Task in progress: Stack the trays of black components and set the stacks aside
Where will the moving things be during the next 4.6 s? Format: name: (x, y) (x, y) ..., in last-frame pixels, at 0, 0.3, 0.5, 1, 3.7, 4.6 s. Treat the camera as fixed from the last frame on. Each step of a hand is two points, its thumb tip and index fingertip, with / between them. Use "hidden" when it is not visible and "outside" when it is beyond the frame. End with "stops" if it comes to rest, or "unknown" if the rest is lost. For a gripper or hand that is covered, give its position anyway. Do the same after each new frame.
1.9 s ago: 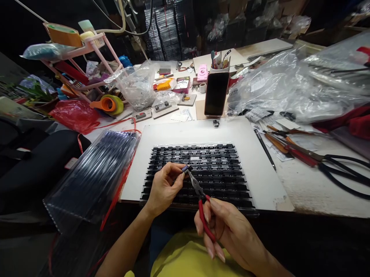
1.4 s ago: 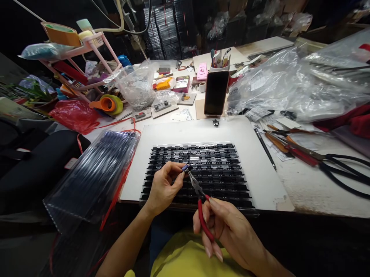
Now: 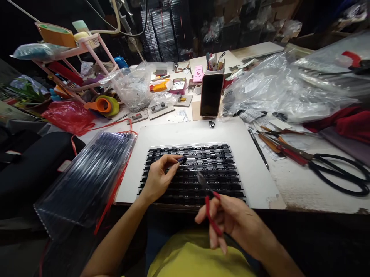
red-handled needle-nose pliers: (208, 192) (276, 166) (274, 165) (278, 164) stops
left hand: (180, 164)/(180, 165) (186, 153)/(187, 156) (188, 156)/(189, 158) (184, 153)/(186, 157) (174, 162)/(185, 158) (142, 150)/(151, 140)
right hand: (221, 192)/(215, 215) (271, 175)/(271, 182) (273, 172)/(277, 170) (279, 170)/(282, 169) unknown

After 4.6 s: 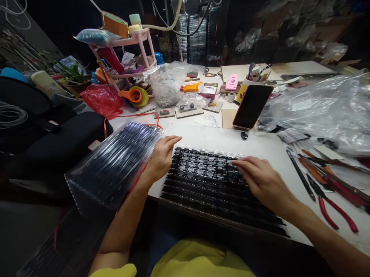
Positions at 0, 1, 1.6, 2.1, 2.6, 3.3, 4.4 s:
red-handled needle-nose pliers: (321, 195) (321, 195) (321, 195) (321, 195) (321, 195) (321, 195) (318, 214)
clear tray of black components: (213, 185) (213, 185) (213, 185) (215, 176) (213, 170) (214, 171) (221, 172)
left hand: (176, 148)/(186, 139) (162, 176)/(164, 164) (163, 182)/(163, 170) (161, 176)/(160, 167) (161, 176)/(166, 164) (164, 176)/(162, 166) (239, 173)/(238, 177)
right hand: (240, 168)/(232, 164) (282, 208)/(281, 197) (288, 216)/(280, 203) (300, 213)/(294, 199) (288, 198)/(281, 187) (290, 212)/(281, 195) (339, 231)/(330, 249)

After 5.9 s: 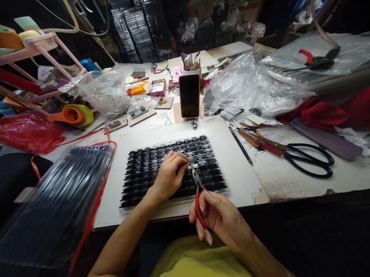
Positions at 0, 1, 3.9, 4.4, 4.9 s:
red-handled needle-nose pliers: (199, 187) (263, 171) (258, 159) stops
left hand: (187, 163)/(189, 167) (172, 174)/(194, 163) unknown
right hand: (206, 189)/(206, 212) (269, 180)/(261, 194) unknown

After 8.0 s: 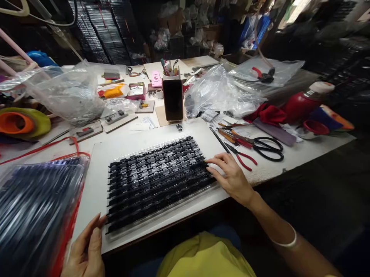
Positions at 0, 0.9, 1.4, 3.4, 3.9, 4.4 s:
clear tray of black components: (158, 180) (158, 180) (158, 180) (154, 189) (154, 191) (157, 191)
left hand: (100, 227)/(97, 215) (105, 226)/(101, 216) (104, 228)/(97, 216) (83, 239)/(90, 221) (72, 253)/(81, 222) (85, 248)/(97, 219)
right hand: (211, 167)/(207, 163) (216, 167)/(209, 167) (221, 169)/(214, 160) unknown

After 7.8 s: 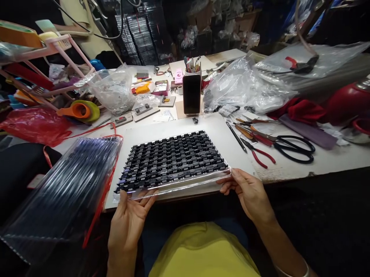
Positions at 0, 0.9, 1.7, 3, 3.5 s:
left hand: (125, 188)/(132, 175) (137, 192)/(133, 178) (136, 189)/(133, 175) (130, 194)/(124, 179) (129, 194)/(124, 180)
right hand: (230, 169)/(223, 177) (224, 169)/(224, 171) (219, 188)/(217, 192) unknown

